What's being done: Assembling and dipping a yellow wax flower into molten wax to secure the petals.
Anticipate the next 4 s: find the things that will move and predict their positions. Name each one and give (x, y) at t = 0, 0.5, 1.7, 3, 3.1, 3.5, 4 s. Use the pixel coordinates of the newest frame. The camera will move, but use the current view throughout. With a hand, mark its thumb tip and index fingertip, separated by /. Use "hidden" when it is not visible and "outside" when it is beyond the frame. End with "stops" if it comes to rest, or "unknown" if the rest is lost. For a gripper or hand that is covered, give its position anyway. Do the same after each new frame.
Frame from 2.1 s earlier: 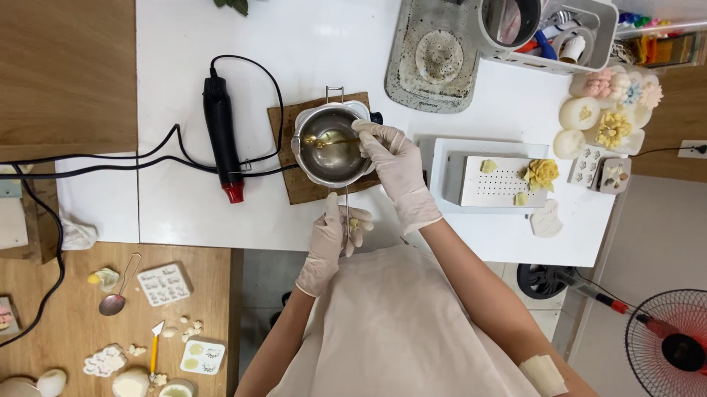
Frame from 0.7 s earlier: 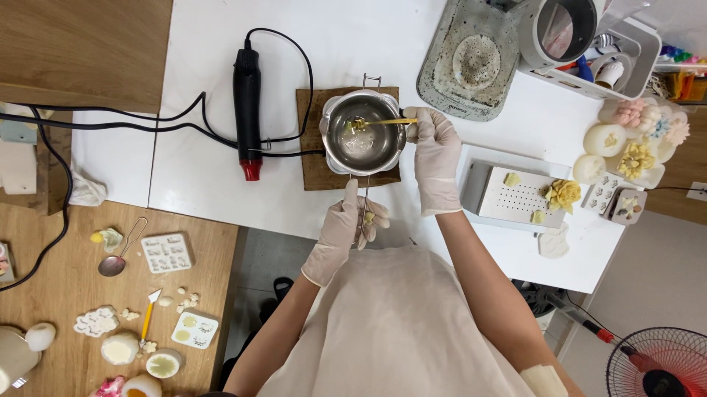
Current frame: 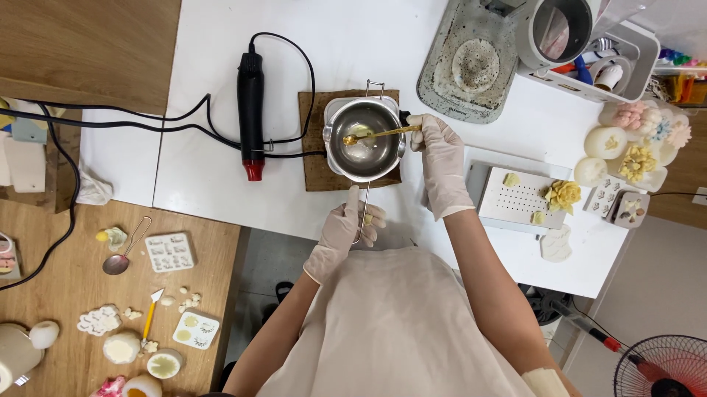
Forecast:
gold spoon: (381, 133) (391, 130) (412, 136) (417, 133) (415, 134) (391, 142) (402, 144)
small yellow-green wax petal: (349, 207) (331, 197) hidden (363, 133) (365, 133) (353, 138) (363, 139)
left hand: (353, 187)/(379, 217) (318, 184)/(337, 187) (351, 131)/(346, 125) (350, 133)/(345, 127) (349, 133)/(346, 128) (346, 134)/(339, 128) (357, 131)/(351, 127)
right hand: (427, 117)/(410, 122) (439, 115)/(423, 118) (461, 120)/(439, 123) (461, 123)/(441, 122) (456, 126)/(437, 126) (415, 149)/(414, 135) (581, 192)/(592, 181)

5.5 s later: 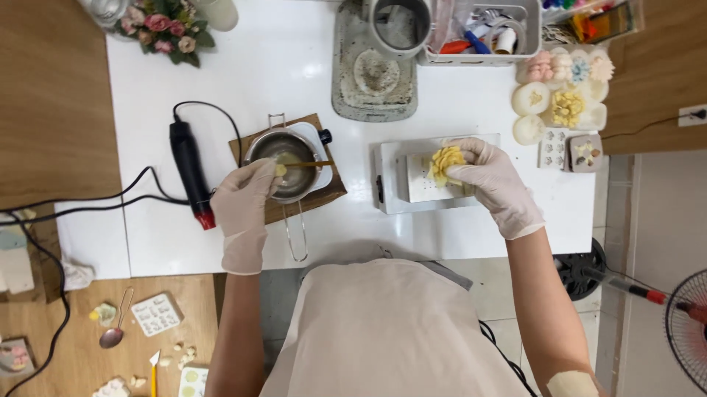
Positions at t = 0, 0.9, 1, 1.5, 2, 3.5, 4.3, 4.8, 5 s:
yellow wax flower: (447, 163) (305, 187) (305, 186) (305, 180) (305, 179) (307, 177) (303, 174) stops
small yellow-green wax petal: (279, 170) (289, 188) (289, 188) (286, 185) (289, 184) (292, 181) (289, 178) stops
left hand: (269, 166)/(266, 160) (281, 179)/(282, 173) (282, 179)/(282, 173) (276, 177)/(278, 173) (281, 181)/(280, 172) (283, 176)/(280, 165) (283, 175)/(280, 164) (271, 167)/(272, 156) (273, 169)/(272, 157)
right hand: (454, 169)/(451, 146) (306, 197)/(303, 175) (306, 196)/(303, 174) (307, 190)/(301, 166) (308, 190)/(302, 165) (309, 181)/(304, 160) (305, 182)/(302, 159) stops

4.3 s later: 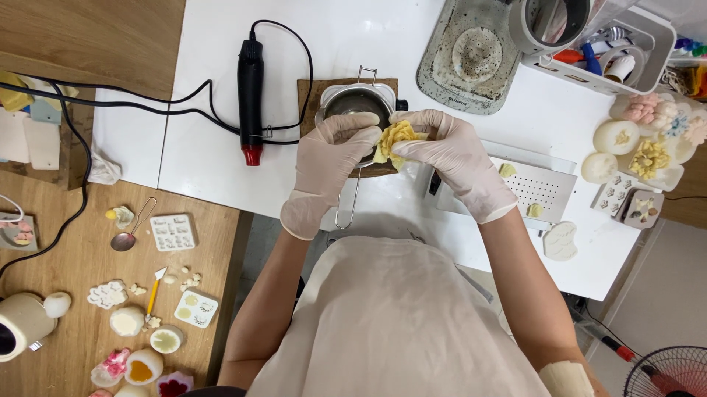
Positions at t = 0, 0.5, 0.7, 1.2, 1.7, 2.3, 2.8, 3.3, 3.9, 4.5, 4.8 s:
yellow wax flower: (398, 141) (395, 139) (395, 139) (394, 139) (381, 132) stops
small yellow-green wax petal: (376, 140) (375, 137) (375, 136) (373, 136) (363, 129) hidden hidden hidden hidden hidden hidden
left hand: (374, 135)/(371, 121) (364, 122)/(364, 109) (365, 124)/(363, 110) (365, 123)/(363, 110) (344, 110)/(353, 102) (344, 108)/(354, 101) (347, 111)/(358, 105) (347, 108)/(355, 100) stops
right hand: (398, 150)/(397, 123) (395, 149)/(396, 125) (394, 150)/(394, 127) (392, 149)/(391, 124) (383, 140)/(381, 115) (384, 139)/(381, 113) (387, 140)/(383, 116) (386, 141)/(381, 116) stops

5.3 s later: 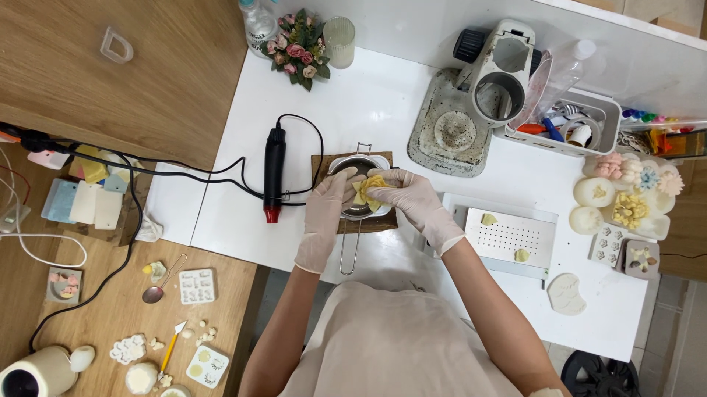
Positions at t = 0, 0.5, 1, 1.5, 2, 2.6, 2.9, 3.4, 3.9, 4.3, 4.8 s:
yellow wax flower: (373, 190) (372, 188) (372, 188) (372, 188) (372, 188) (374, 185) (373, 185) (391, 181) (455, 213) (556, 248) (548, 244)
left hand: (342, 174)/(355, 170) (341, 175)/(356, 173) (342, 175)/(357, 176) (342, 174)/(357, 175) (343, 175)/(357, 175) (342, 175)/(356, 174) (342, 174)/(356, 175) (318, 170)/(343, 165) (329, 176)/(352, 169) (329, 189)/(348, 185) (337, 203)/(353, 198)
right hand: (372, 192)/(372, 179) (372, 190)/(374, 177) (371, 191)/(373, 177) (371, 191)/(373, 177) (371, 190)/(372, 176) (379, 184)/(377, 172) (378, 184)/(376, 172) (397, 178)/(392, 167) (464, 213)/(460, 198) (560, 247)/(562, 238) (536, 241)/(542, 231)

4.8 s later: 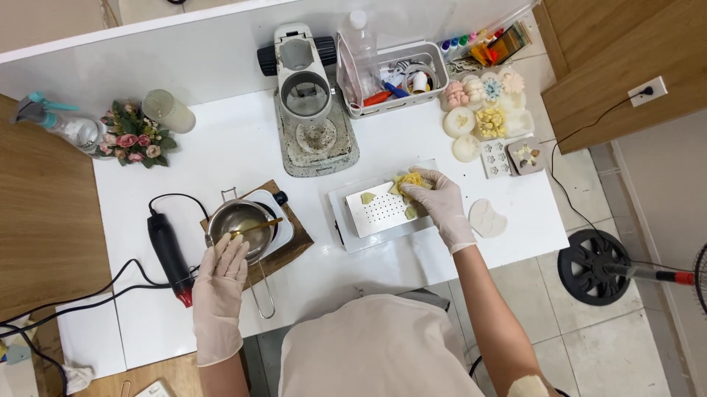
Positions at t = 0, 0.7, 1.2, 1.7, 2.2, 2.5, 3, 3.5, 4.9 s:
gold spoon: (256, 227) (256, 227) (256, 227) (256, 227) (245, 228) (255, 223) (231, 234) (229, 232) (221, 231)
left hand: (207, 250)/(229, 236) (215, 260)/(236, 242) (219, 258)/(239, 240) (219, 249)/(222, 236) (197, 256)/(195, 240) (211, 249)/(204, 238) (222, 250)/(214, 240) (225, 248)/(215, 245) (223, 246)/(220, 239)
right hand: (405, 185)/(411, 173) (409, 190)/(416, 177) (415, 185)/(421, 172) (383, 159)/(383, 150) (251, 231)/(247, 212) (259, 228)/(263, 221) (243, 234)/(248, 229) (243, 232)/(246, 228) (245, 238)/(249, 237)

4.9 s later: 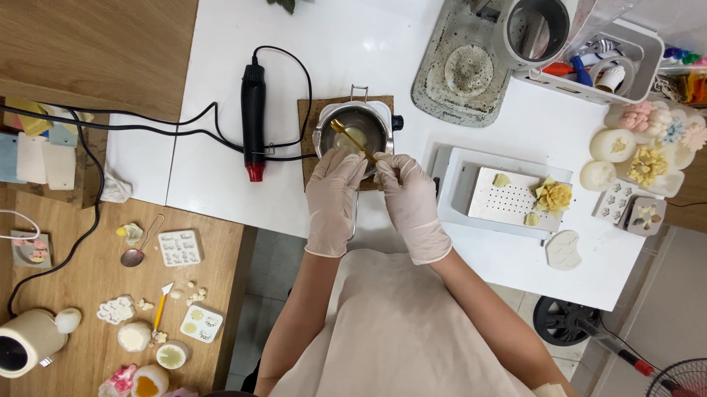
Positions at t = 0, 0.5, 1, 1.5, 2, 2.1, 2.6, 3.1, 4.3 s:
gold spoon: (356, 142) (352, 144) (365, 154) (371, 155) (410, 171) (417, 172) (442, 185) stops
small steel melting pot with wire handle: (353, 139) (353, 139) (351, 142) (351, 139) (350, 140) (351, 141) (436, 176) stops
small yellow-green wax petal: (531, 219) (531, 219) (531, 219) (531, 219) (531, 219) (531, 219) (531, 219) (531, 219) (511, 215)
left hand: (351, 160)/(339, 145) (351, 162)/(335, 147) (345, 192)/(350, 191) (342, 192)/(360, 196) (330, 190)/(318, 182) (325, 185)/(306, 176) (395, 194)/(377, 165) (480, 246)/(471, 221) (519, 224)/(513, 214)
right hand: (379, 165)/(379, 164) (381, 163)/(381, 160) (381, 177)/(384, 167) (383, 179)/(388, 173) (403, 185)/(406, 169) (416, 198)/(418, 178) (533, 269)/(526, 254) (583, 230)/(602, 185) (551, 208)/(575, 173)

